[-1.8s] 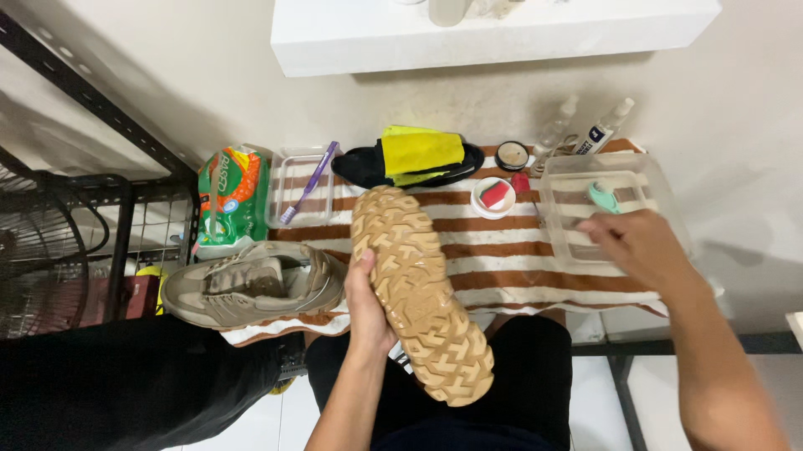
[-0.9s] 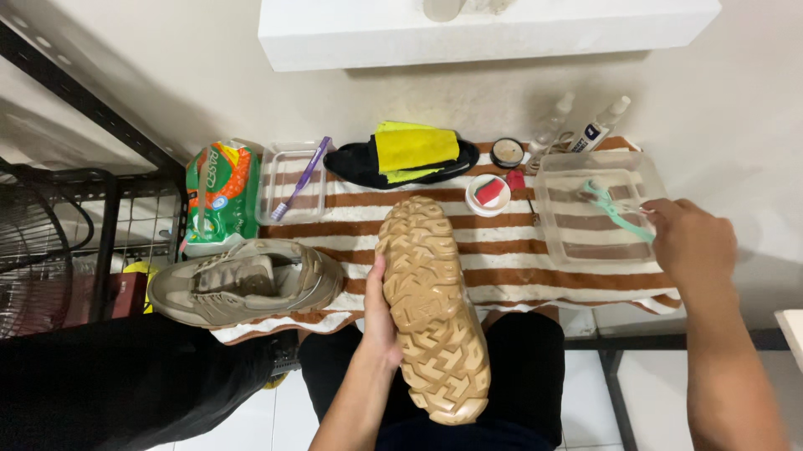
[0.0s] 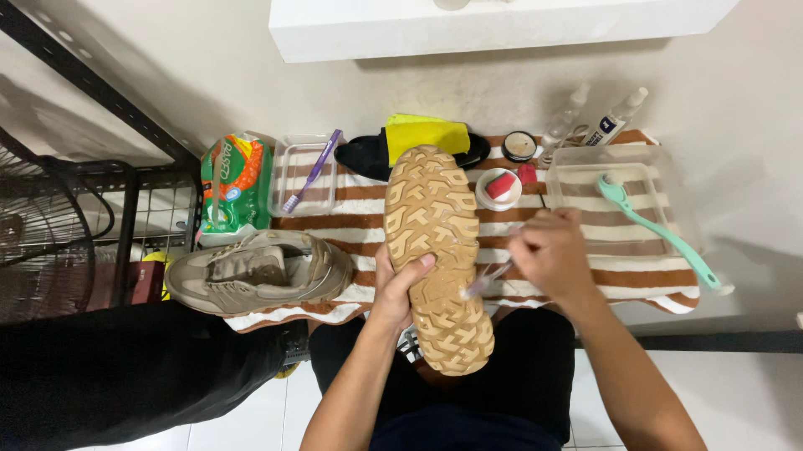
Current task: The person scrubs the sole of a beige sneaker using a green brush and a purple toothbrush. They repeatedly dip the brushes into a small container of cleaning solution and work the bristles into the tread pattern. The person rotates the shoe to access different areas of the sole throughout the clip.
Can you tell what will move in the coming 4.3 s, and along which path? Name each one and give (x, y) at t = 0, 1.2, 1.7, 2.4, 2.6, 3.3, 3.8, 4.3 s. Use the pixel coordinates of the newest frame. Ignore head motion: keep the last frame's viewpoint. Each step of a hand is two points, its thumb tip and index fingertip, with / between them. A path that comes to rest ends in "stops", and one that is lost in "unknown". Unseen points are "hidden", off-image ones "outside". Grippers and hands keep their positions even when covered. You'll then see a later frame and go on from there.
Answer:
beige sneaker with tan sole: (437, 261) (433, 263) (431, 266) (444, 253) (448, 245) (432, 241) stops
red-handled toothbrush with purple bristles: (499, 271) (487, 283) (492, 277) (479, 287) (481, 282) (493, 273) (502, 266) (500, 263)
left hand: (438, 254)/(423, 226) (417, 253)/(412, 224) (415, 255)/(411, 225) (441, 249)/(423, 225) (455, 241)/(432, 221) (456, 242)/(401, 214) (454, 246)/(389, 218) (451, 247)/(387, 222)
right hand: (514, 238)/(527, 262) (488, 233)/(508, 264) (499, 230)/(509, 258) (490, 241)/(509, 270) (493, 243)/(510, 271) (511, 241)/(522, 264) (523, 239)/(530, 262) (522, 239)/(527, 266)

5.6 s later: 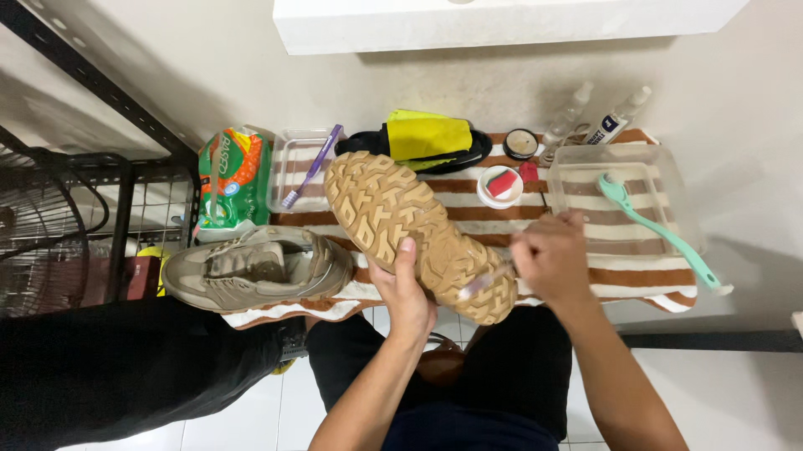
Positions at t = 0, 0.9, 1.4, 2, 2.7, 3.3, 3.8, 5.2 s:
beige sneaker with tan sole: (423, 238) (417, 238) (418, 239) (415, 241) (420, 244) (423, 243) (444, 248) (428, 260)
red-handled toothbrush with purple bristles: (498, 273) (517, 251) (508, 259) (508, 263) (514, 257) (521, 259) (512, 261) (625, 210)
left hand: (406, 236)/(373, 218) (407, 245)/(374, 225) (414, 249)/(375, 226) (413, 256)/(367, 230) (406, 250)/(374, 228) (407, 246)/(384, 224) (435, 242)/(418, 224) (380, 240)/(416, 226)
right hand: (519, 237)/(521, 257) (543, 217)/(546, 247) (536, 230)/(541, 260) (541, 236)/(542, 261) (546, 226)/(550, 255) (540, 220)/(549, 247) (517, 219)/(538, 238) (647, 207)/(656, 224)

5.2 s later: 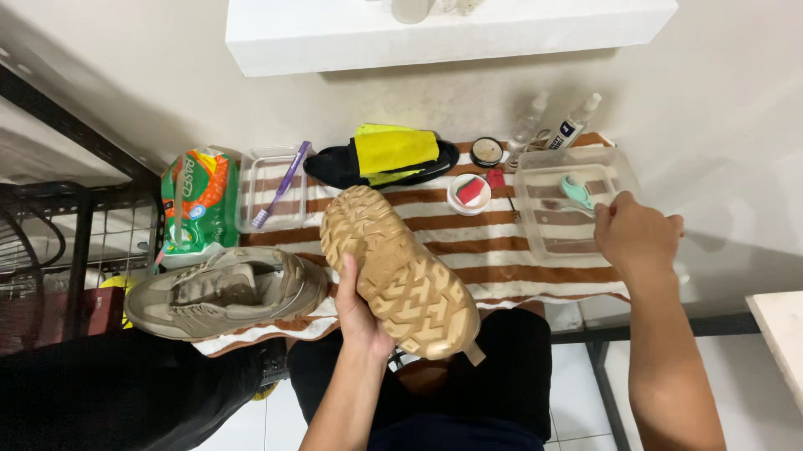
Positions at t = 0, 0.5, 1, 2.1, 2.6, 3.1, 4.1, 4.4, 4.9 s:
beige sneaker with tan sole: (398, 272) (392, 271) (409, 250) (404, 245) (406, 241) (409, 239) (391, 232) (382, 231) (378, 233)
red-handled toothbrush with purple bristles: (585, 210) (610, 200) (522, 269) (456, 311) (451, 307) (455, 300) (479, 279) (469, 284) (485, 272)
left hand: (347, 255)/(385, 239) (364, 266)/(392, 249) (398, 259)/(396, 233) (399, 249)/(394, 223) (403, 249)/(395, 225) (405, 246)/(394, 223) (437, 246)/(368, 210) (430, 249)/(344, 219) (426, 251)/(337, 221)
right hand: (604, 206)/(615, 222) (637, 196)/(639, 227) (544, 229)/(549, 261) (455, 259)/(481, 284) (454, 256)/(475, 283) (464, 255)/(483, 283) (500, 242)/(510, 275) (493, 245)/(501, 275) (514, 231)/(517, 263)

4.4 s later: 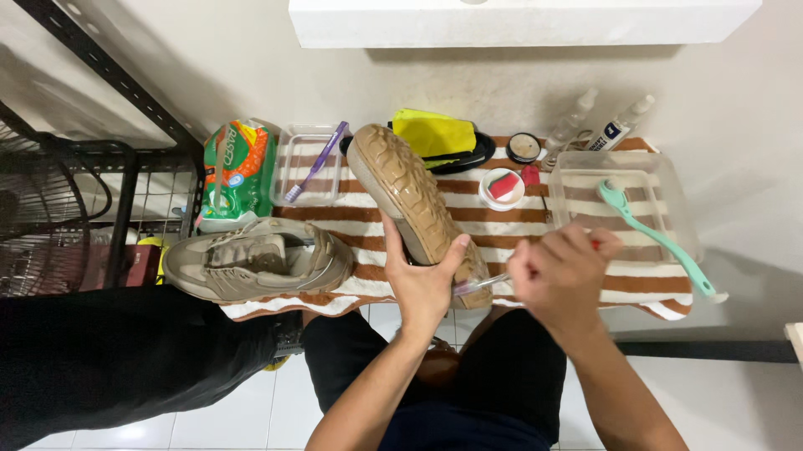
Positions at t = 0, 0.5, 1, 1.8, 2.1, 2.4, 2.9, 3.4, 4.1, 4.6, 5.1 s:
red-handled toothbrush with purple bristles: (501, 278) (517, 267) (520, 275) (508, 280) (503, 281) (518, 272) (511, 274) (512, 270) (508, 271) (500, 265) (503, 261)
left hand: (465, 239)/(381, 200) (461, 240)/(374, 202) (449, 236)/(365, 206) (449, 235)/(364, 205) (453, 236)/(366, 202) (449, 236)/(364, 209) (449, 235)/(363, 208) (446, 236)/(362, 205) (447, 236)/(363, 204) (463, 245)/(374, 203) (457, 245)/(370, 205)
right hand: (529, 241)/(535, 272) (553, 230)/(552, 262) (550, 235)/(558, 269) (532, 239)/(539, 267) (527, 239)/(535, 264) (551, 227)/(554, 257) (542, 230)/(546, 254) (535, 227)/(542, 248) (536, 227)/(539, 248) (529, 216)/(536, 241) (528, 211)/(538, 238)

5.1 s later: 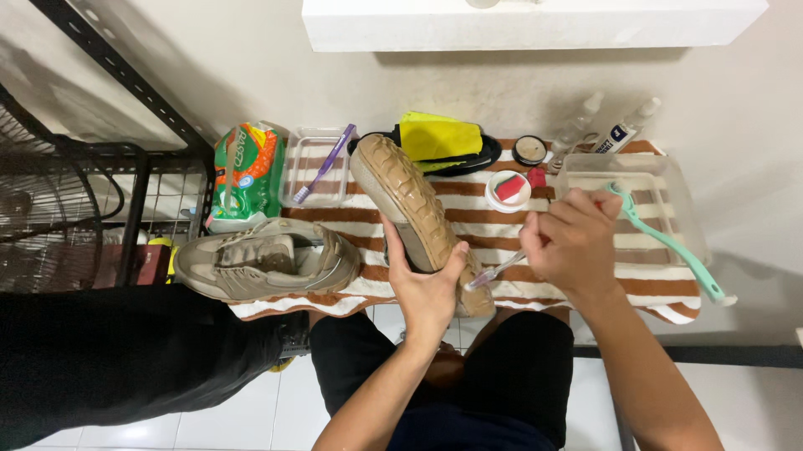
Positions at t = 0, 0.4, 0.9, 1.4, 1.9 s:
beige sneaker with tan sole: (418, 222) (421, 221) (405, 224) (424, 244) (418, 234)
red-handled toothbrush with purple bristles: (509, 262) (494, 281) (654, 193) (642, 214) (557, 245)
left hand: (463, 246)/(377, 207) (469, 247)/(381, 206) (420, 232)/(366, 213) (406, 231)/(393, 225) (410, 216)/(361, 221)
right hand: (534, 212)/(544, 239) (511, 235)/(521, 258) (694, 182)/(683, 225) (667, 218)/(668, 226) (570, 267)/(562, 253)

